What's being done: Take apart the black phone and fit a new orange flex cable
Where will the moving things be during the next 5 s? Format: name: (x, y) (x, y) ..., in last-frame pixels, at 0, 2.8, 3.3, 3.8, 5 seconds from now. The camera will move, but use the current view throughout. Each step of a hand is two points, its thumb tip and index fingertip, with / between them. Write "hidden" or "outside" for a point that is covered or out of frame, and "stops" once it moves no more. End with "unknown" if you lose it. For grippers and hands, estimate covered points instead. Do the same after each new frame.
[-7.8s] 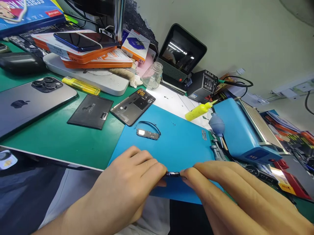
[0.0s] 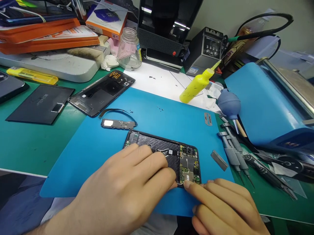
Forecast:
opened black phone body: (162, 159) (169, 168) (169, 168) (169, 168) (166, 165)
grey precision screwdriver: (231, 154) (209, 108) (223, 161) (219, 171) (250, 211)
right hand: (195, 203)/(190, 208) (234, 100)/(217, 90) (245, 167)/(238, 129) (239, 175)/(247, 139) (224, 200)/(296, 198)

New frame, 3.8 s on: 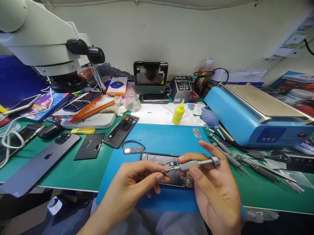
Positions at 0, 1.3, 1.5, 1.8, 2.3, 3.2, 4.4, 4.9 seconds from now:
opened black phone body: (166, 170) (165, 170) (165, 170) (165, 169) (165, 170) (167, 171) (170, 171) (161, 163)
grey precision screwdriver: (192, 165) (211, 184) (205, 182) (203, 182) (203, 182) (201, 183) (224, 156) (173, 139)
left hand: (165, 173)/(168, 172) (163, 178)/(174, 179) (164, 177)/(175, 178) (164, 177)/(175, 178) (164, 176)/(175, 178) (165, 178)/(174, 179) (164, 181)/(168, 165) (163, 169)/(168, 161)
right hand: (196, 162)/(200, 143) (200, 183)/(211, 164) (196, 180)/(204, 158) (192, 184)/(203, 162) unknown

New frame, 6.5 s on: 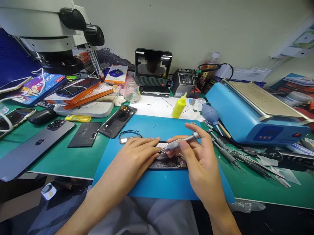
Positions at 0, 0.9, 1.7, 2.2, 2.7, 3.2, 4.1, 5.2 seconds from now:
grey precision screwdriver: (179, 143) (182, 143) (181, 143) (181, 143) (183, 142) (179, 144) (182, 143) (215, 149)
right hand: (182, 137)/(185, 125) (185, 138)/(188, 125) (183, 137)/(187, 125) (183, 138)/(187, 125) (184, 138)/(188, 126) (183, 139)/(186, 126) (186, 141)/(188, 125) (207, 151)/(222, 132)

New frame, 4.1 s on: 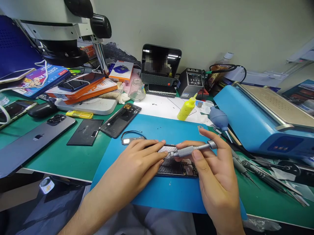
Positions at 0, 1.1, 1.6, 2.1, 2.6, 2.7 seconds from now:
grey precision screwdriver: (192, 150) (230, 160) (226, 162) (228, 162) (211, 156) (209, 155)
left hand: (160, 159)/(171, 153) (160, 162)/(169, 157) (162, 166)/(170, 157) (161, 165)/(170, 155) (164, 164)/(170, 156) (164, 163)/(170, 156)
right hand: (197, 148)/(200, 130) (219, 161)/(241, 141) (216, 163)/(234, 144) (213, 159)/(233, 139) (198, 159)/(212, 142) (198, 158)/(210, 140)

